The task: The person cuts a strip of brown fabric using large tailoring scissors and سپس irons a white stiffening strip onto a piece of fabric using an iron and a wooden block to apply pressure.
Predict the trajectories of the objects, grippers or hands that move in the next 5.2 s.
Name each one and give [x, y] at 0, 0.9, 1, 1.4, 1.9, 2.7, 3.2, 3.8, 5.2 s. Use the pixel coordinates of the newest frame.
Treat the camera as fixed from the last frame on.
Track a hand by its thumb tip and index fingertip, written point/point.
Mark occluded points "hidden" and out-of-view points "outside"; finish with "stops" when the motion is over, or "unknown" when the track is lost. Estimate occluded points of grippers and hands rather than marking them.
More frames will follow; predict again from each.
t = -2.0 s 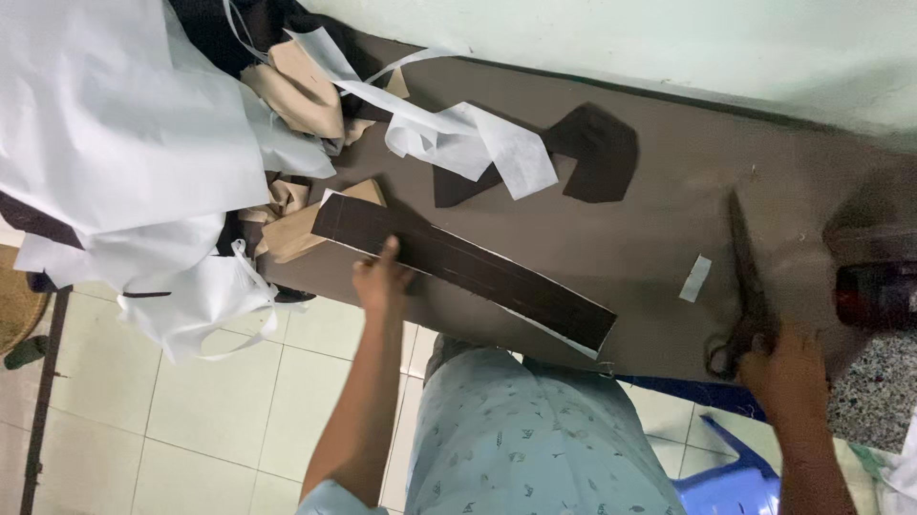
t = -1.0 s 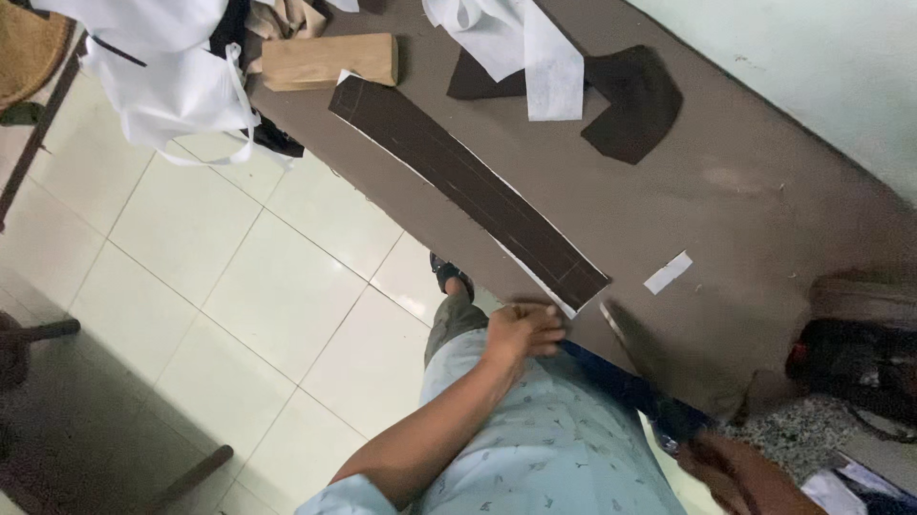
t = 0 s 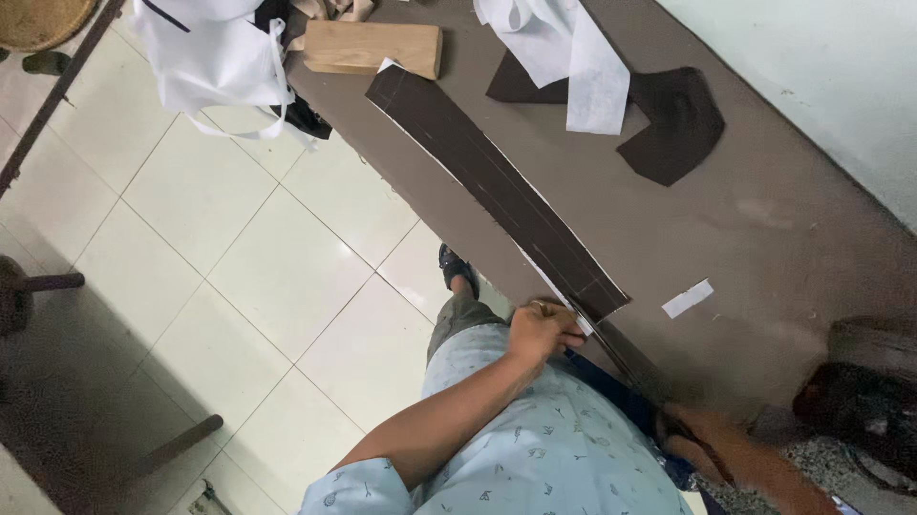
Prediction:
large tailoring scissors: [645, 383] [608, 341] [601, 334] [584, 311] [558, 274] [520, 236] [495, 202] [464, 177] [660, 423]
left hand: [574, 312]/[573, 320] [566, 340]/[573, 347] [574, 325]/[576, 337] [562, 334]/[565, 347] [575, 334]/[569, 348] [577, 336]/[571, 346] [584, 330]/[570, 346] [585, 334]/[575, 349] [728, 379]/[724, 367]
right hand: [660, 436]/[660, 435] [631, 388]/[630, 388] [622, 383]/[619, 378] [608, 363]/[614, 363] [582, 321]/[586, 324] [532, 269]/[565, 284] [511, 237]/[536, 246] [486, 206]/[502, 214] [698, 467]/[691, 465]

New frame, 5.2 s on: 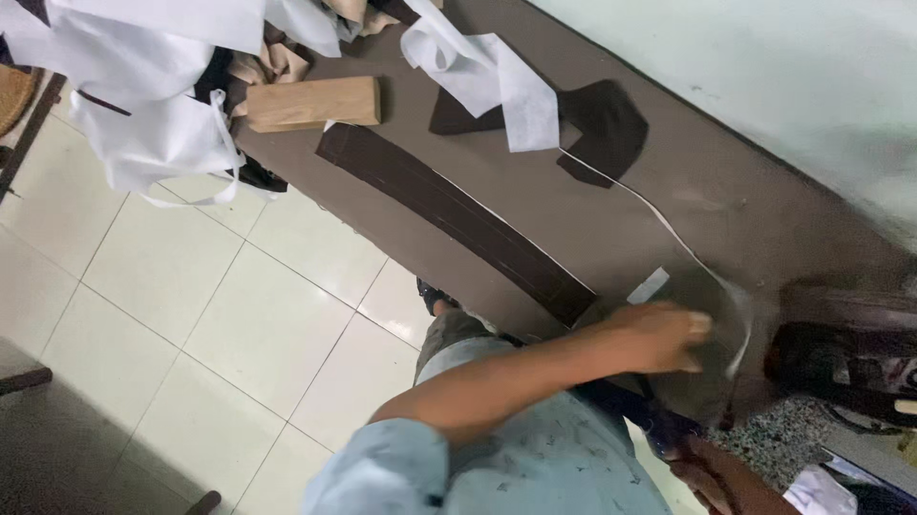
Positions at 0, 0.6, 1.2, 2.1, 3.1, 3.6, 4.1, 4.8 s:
large tailoring scissors: [652, 415] [663, 400] [650, 398] [630, 376] [591, 341] [571, 319] [558, 302] [561, 323]
brown fabric strip with white backing: [458, 217] [465, 227] [467, 239] [468, 239] [469, 246] [469, 246] [464, 245] [452, 234]
left hand: [697, 363]/[691, 352] [571, 318]/[558, 324] [575, 355]/[575, 365] [575, 358]/[573, 360] [575, 360]/[574, 365] [573, 366]/[571, 363] [578, 375]/[562, 366] [503, 311]/[486, 272]
right hand: [694, 452]/[688, 451] [693, 452]/[678, 456] [675, 443]/[667, 413] [650, 418]/[650, 421] [611, 386]/[611, 384] [589, 362]/[592, 362] [576, 347]/[585, 338] [584, 377]/[582, 378]

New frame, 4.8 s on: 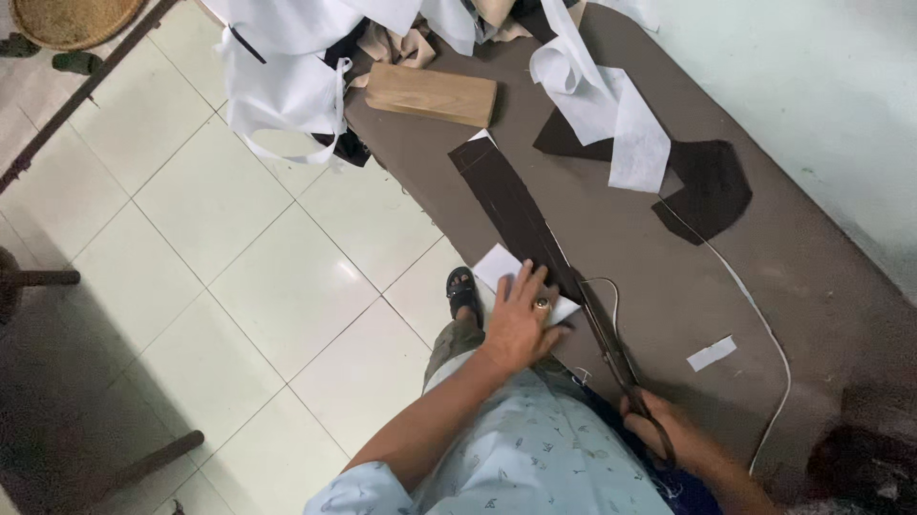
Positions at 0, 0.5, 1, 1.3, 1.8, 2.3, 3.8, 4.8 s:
large tailoring scissors: [613, 358] [604, 338] [602, 334] [596, 329] [590, 309] [585, 291] [572, 270] [641, 302]
brown fabric strip with white backing: [530, 243] [531, 247] [535, 254] [539, 262] [542, 273] [545, 279] stops
left hand: [564, 331]/[556, 289] [560, 327]/[569, 305] [566, 336]/[577, 316] [567, 349]/[581, 324] [569, 365]/[588, 343] [566, 374]/[590, 356] [567, 376]/[586, 365] [552, 360]/[580, 334]
right hand: [626, 417]/[622, 417] [607, 397]/[610, 391] [604, 386]/[604, 382] [604, 373]/[604, 379] [602, 357]/[604, 345] [595, 339]/[598, 340] [584, 316]/[586, 318] [637, 355]/[640, 344]

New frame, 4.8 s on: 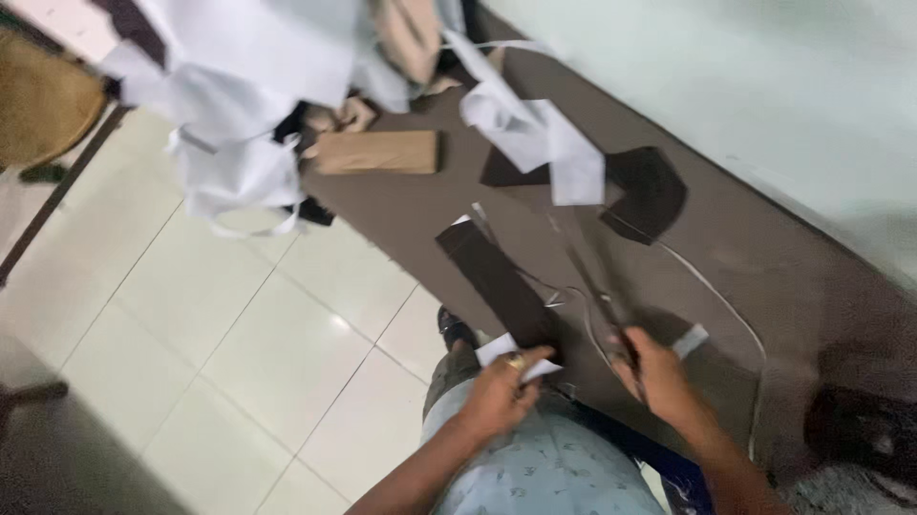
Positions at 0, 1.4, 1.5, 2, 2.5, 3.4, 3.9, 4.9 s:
large tailoring scissors: [608, 308] [767, 278] stops
brown fabric strip with white backing: [513, 303] [381, 225] [375, 209] [293, 128] [370, 183] [266, 224] [293, 163] [552, 302]
long thin white trimming: [739, 318] [739, 318] [739, 318] [703, 337] [568, 283] [538, 295] [416, 126] [416, 126]
thin brown and white trimming: [562, 290] [562, 290] [562, 290] [562, 290] [562, 290] [457, 281] [401, 30] [401, 30]
left hand: [530, 381]/[551, 351] [370, 212]/[360, 211] [358, 202]/[348, 201] [271, 90]/[263, 90] [323, 160]/[314, 161] [220, 209]/[215, 209] [277, 181]/[255, 158] [435, 227]/[426, 227]
right hand: [613, 360]/[614, 348] [546, 343]/[575, 315] [568, 328]/[583, 316] [650, 352]/[678, 341] [577, 303]/[588, 301] [508, 311]/[528, 306] [392, 130]/[414, 91] [655, 363]/[675, 356]

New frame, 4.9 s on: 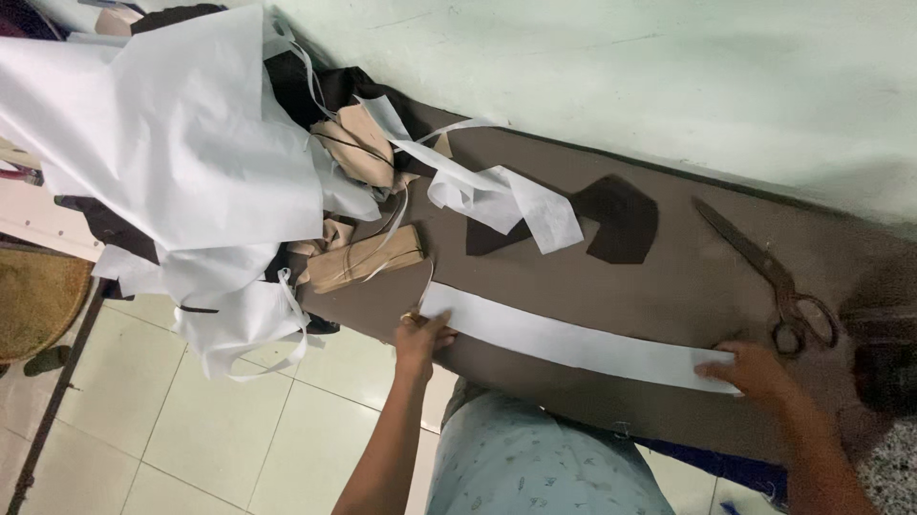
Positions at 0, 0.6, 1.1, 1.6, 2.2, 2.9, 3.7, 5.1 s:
brown fabric strip with white backing: [579, 346] [575, 343] [575, 345] [580, 344] [598, 342] [539, 348] [620, 336] [644, 349]
plain dark brown fabric strip: [616, 213] [616, 211] [619, 220] [705, 322] [714, 345] [730, 314] stops
left hand: [446, 311]/[437, 313] [422, 303]/[418, 300] [470, 317]/[471, 307] [516, 332]/[517, 307] [473, 302]/[470, 287] [408, 324]/[429, 310] [435, 321]/[458, 322] [569, 372]/[574, 370]
right hand: [697, 372]/[712, 357] [574, 239]/[594, 225] [647, 257]/[658, 264] [875, 404]/outside [884, 415]/[891, 399] [623, 364]/[618, 348] [783, 411]/[773, 371] [708, 317]/[735, 339]

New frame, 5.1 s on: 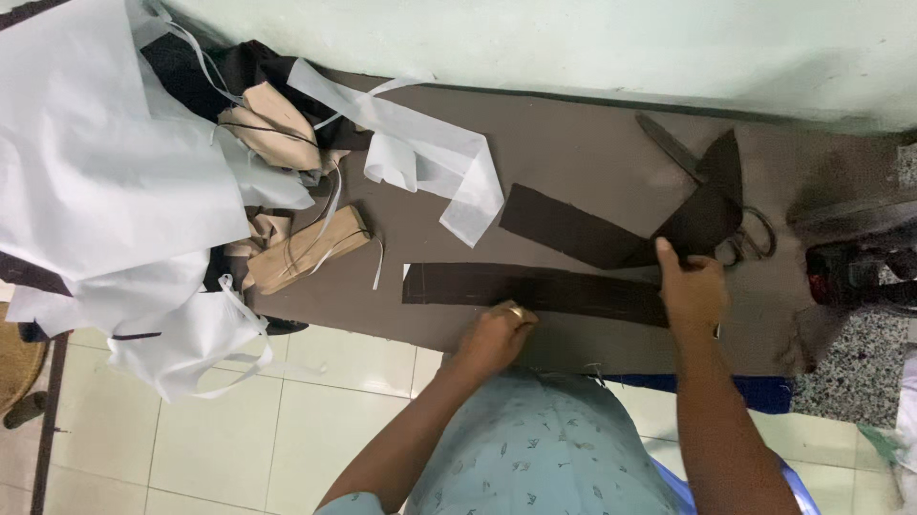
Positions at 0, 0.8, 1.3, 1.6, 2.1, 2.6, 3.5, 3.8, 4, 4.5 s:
plain dark brown fabric strip: [676, 237] [596, 260] [550, 275] [551, 281] [538, 307] [566, 296] [573, 348] [566, 336] [572, 297] [577, 299]
left hand: [527, 328]/[532, 325] [573, 298]/[567, 291] [529, 278]/[521, 259] [534, 276]/[526, 259] [419, 251]/[405, 228] [386, 298]/[372, 280] [404, 353]/[409, 346] [397, 321]/[392, 319] [402, 293]/[399, 293] [410, 305]/[402, 294]
right hand: [655, 248]/[685, 265] [665, 252]/[640, 251] [540, 346]/[545, 321] [540, 334]/[539, 316] [627, 364]/[634, 343] [696, 318]/[705, 332] [707, 376]/[715, 384] [715, 347]/[755, 376] [710, 319]/[733, 343] [721, 322]/[728, 324]

